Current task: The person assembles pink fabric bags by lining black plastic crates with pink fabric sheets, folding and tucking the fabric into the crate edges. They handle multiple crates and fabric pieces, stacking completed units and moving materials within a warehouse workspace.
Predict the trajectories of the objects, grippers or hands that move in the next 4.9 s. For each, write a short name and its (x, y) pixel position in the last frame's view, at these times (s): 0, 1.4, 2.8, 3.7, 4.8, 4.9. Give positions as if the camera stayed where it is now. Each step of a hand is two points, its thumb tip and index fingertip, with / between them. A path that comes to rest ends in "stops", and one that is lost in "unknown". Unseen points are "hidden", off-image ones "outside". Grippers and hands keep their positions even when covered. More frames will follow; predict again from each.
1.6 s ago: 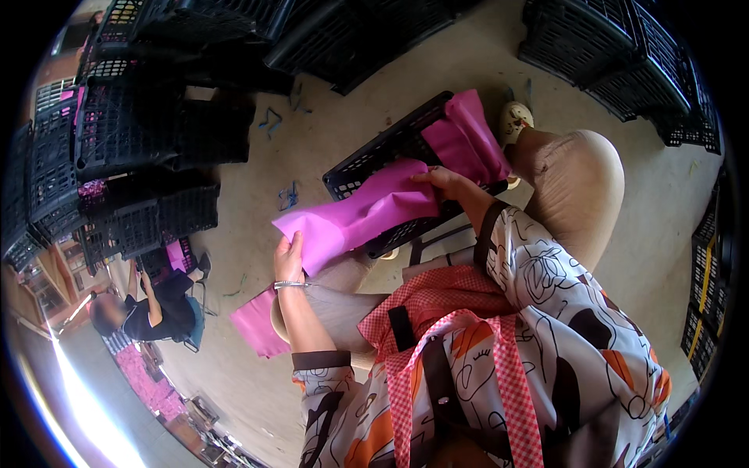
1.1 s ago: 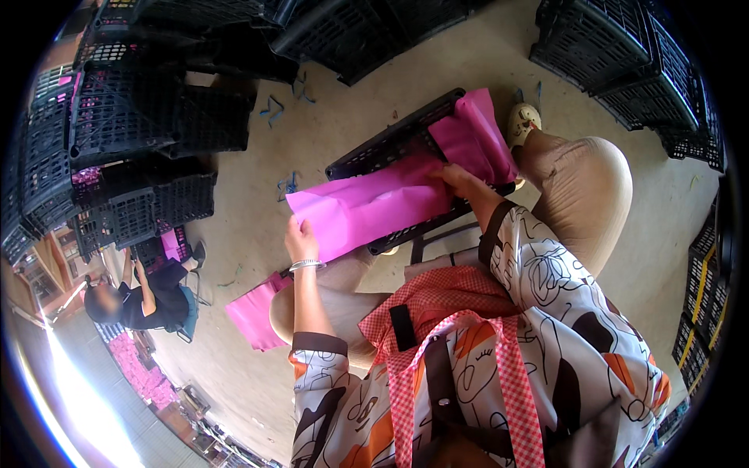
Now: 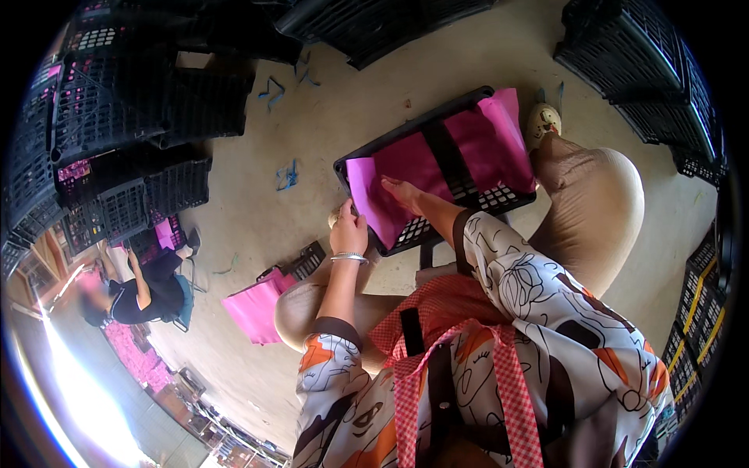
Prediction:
pink fabric sheet: (392, 184) (381, 198) (387, 193) (384, 182) (390, 192) (390, 191)
left hand: (363, 216)/(353, 204) (348, 240)/(348, 248) (364, 231)/(339, 222) (378, 216)/(364, 213) stops
right hand: (381, 183)/(380, 177) (340, 196)/(367, 171) (335, 179)/(358, 173) (359, 190)/(364, 184) (399, 193)/(406, 204) (399, 200)/(405, 209)

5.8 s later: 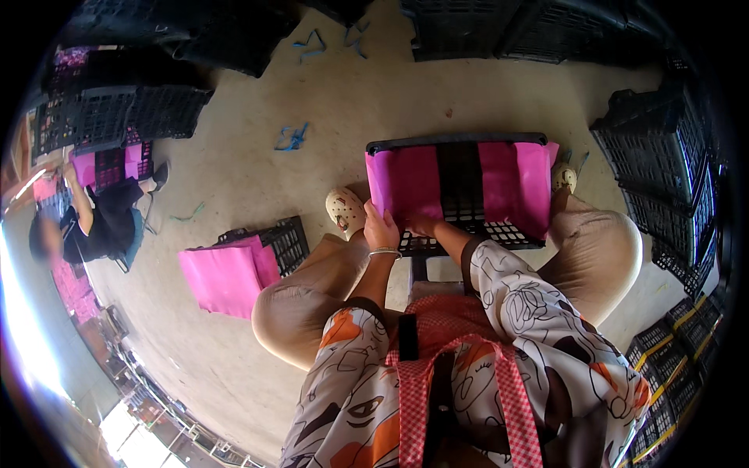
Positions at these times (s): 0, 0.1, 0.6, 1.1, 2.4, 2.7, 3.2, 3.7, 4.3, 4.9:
pink fabric sheet: (220, 280) (220, 280) (220, 280) (220, 280) (240, 262) (240, 263) (239, 263) (241, 261) (241, 261) (154, 312)
pink fabric sheet: hidden hidden hidden hidden hidden hidden hidden hidden (245, 254) (156, 271)
left hand: (385, 210)/(373, 198) (384, 212)/(374, 201) (405, 169)/(364, 165) (215, 276)/(205, 277) (225, 278)/(214, 294) (226, 279)/(213, 293) (225, 280)/(213, 292) (212, 286)/(205, 297) (204, 283)/(209, 285) (133, 306)/(126, 289)
right hand: (400, 223)/(400, 222) (405, 222)/(406, 217) (460, 170)/(456, 169) (465, 183)/(463, 179) (504, 189)/(505, 186) (503, 191)/(503, 187) (504, 191)/(504, 186) (509, 191)/(508, 186) (505, 190)/(503, 186) (412, 161)/(408, 108)

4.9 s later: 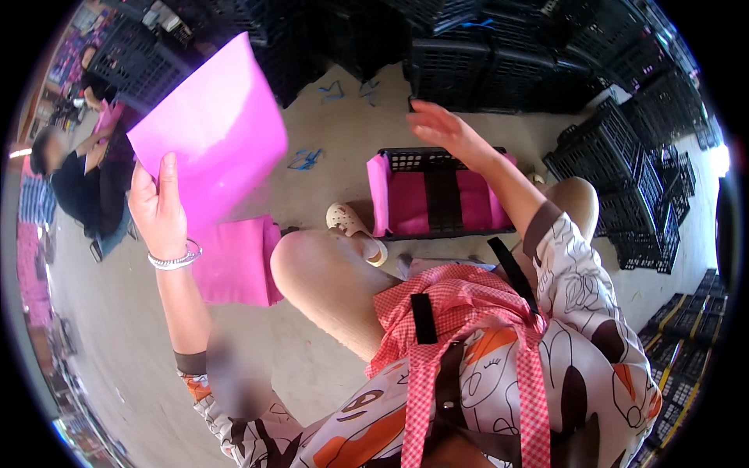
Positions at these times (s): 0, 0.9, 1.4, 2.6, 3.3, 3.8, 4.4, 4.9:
pink fabric sheet: (213, 138) (488, 173) (457, 170) (429, 171) (431, 173) (430, 178) (429, 165) (428, 152)
pink fabric sheet: (213, 138) (482, 177) (452, 175) (428, 178) (429, 180) (427, 186) (425, 175) (424, 165)
left hand: (169, 157)/(168, 145) (438, 166)/(444, 161) (409, 162)/(404, 164) (394, 145)/(396, 144) (392, 146)/(398, 143) (388, 158)/(396, 156) (385, 147)/(385, 149) (385, 129)/(383, 135)
right hand: (419, 131)/(415, 108) (514, 189)/(510, 183) (486, 166)/(480, 159) (465, 166)/(472, 173) (469, 169)/(468, 169) (466, 177)/(463, 175) (466, 151)/(464, 152) (459, 137)/(459, 142)

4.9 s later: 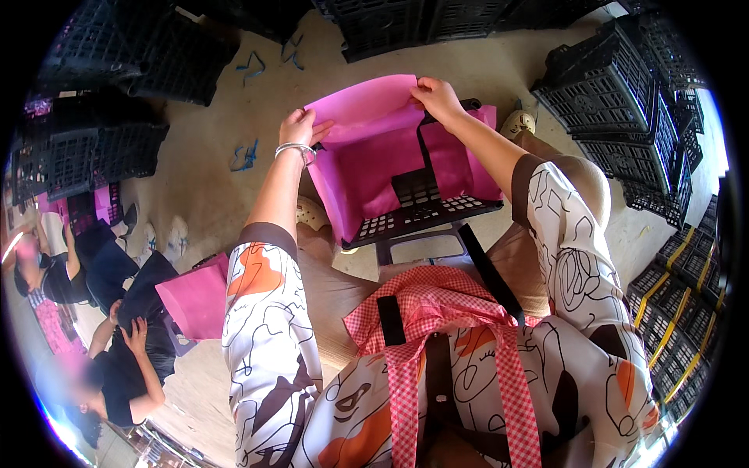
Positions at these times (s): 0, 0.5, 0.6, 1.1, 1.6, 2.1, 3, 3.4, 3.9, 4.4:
pink fabric sheet: (369, 126) (371, 128) (371, 129) (371, 130) (374, 138) (391, 125) stops
pink fabric sheet: (372, 135) (373, 136) (374, 136) (374, 136) (378, 148) (394, 163) (426, 179) (425, 153) (430, 133) (429, 131)
left hand: (313, 106)/(314, 111) (325, 108)/(322, 112) (327, 110)/(324, 112) (319, 120)/(306, 102) (325, 129)/(326, 110) (346, 158)/(350, 152) (393, 168)/(387, 164) (384, 134)/(387, 129) (388, 114)/(391, 110) (380, 112)/(381, 107)
right hand: (410, 89)/(412, 93) (411, 79)/(413, 86) (411, 83)/(413, 89) (412, 88)/(415, 80) (401, 112)/(402, 78) (418, 177)/(414, 172) (453, 151)/(454, 148) (462, 117)/(464, 114) (468, 96)/(471, 93) (461, 96)/(461, 90)

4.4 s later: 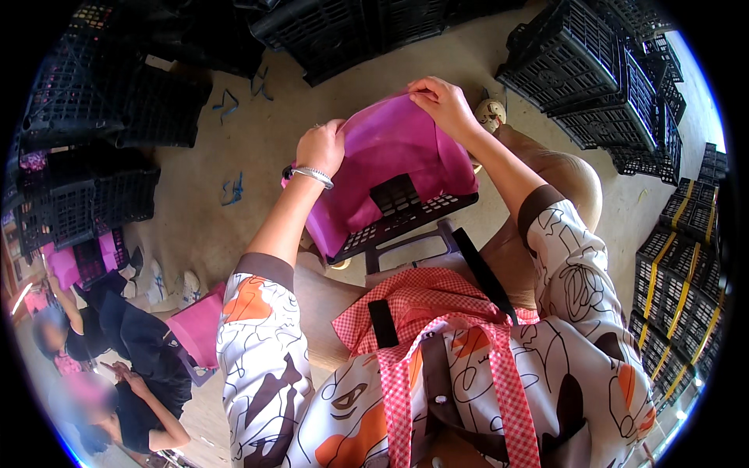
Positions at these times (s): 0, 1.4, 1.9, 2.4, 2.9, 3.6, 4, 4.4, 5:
left hand: (342, 129)/(342, 124) (340, 142)/(340, 140) (341, 127)/(348, 119) (339, 126)/(344, 120) (352, 155)/(354, 151) (339, 142)/(341, 138) (335, 126)/(338, 122) (335, 128)/(335, 124) (342, 138)/(342, 141)
right hand: (414, 98)/(414, 92) (419, 100)/(418, 97) (421, 95)/(421, 92) (423, 97)/(424, 94) (440, 122)/(443, 122) (422, 109)/(422, 108) (422, 96)/(419, 92) (418, 97)/(414, 92) (419, 99)/(415, 97)

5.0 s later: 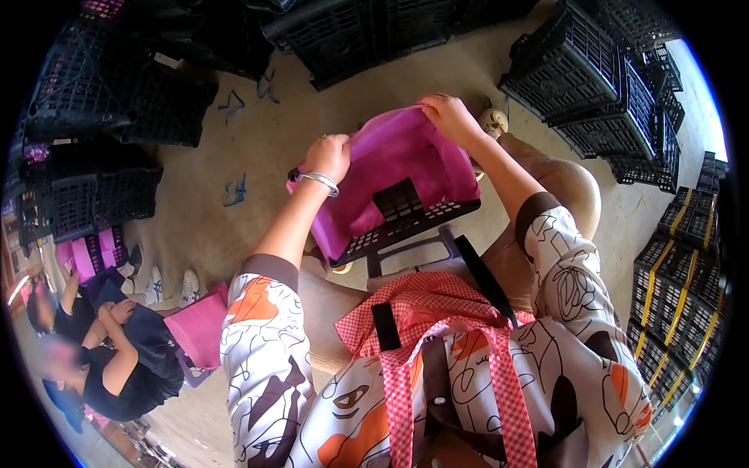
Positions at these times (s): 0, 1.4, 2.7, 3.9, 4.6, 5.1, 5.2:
pink fabric sheet: (393, 145) (386, 131) (395, 152) (392, 148) (393, 150) (397, 145) (396, 140)
left hand: (348, 142)/(347, 146) (332, 139)/(330, 139) (353, 147)/(354, 141) (365, 178)/(372, 155) (346, 186)/(350, 164) (363, 179)/(366, 173) (377, 173)/(381, 166)
right hand: (424, 106)/(421, 104) (423, 92)/(420, 95) (420, 120)/(421, 107) (408, 153)/(405, 146) (415, 154)/(409, 144) (417, 149)/(415, 139) (409, 154)/(406, 147)

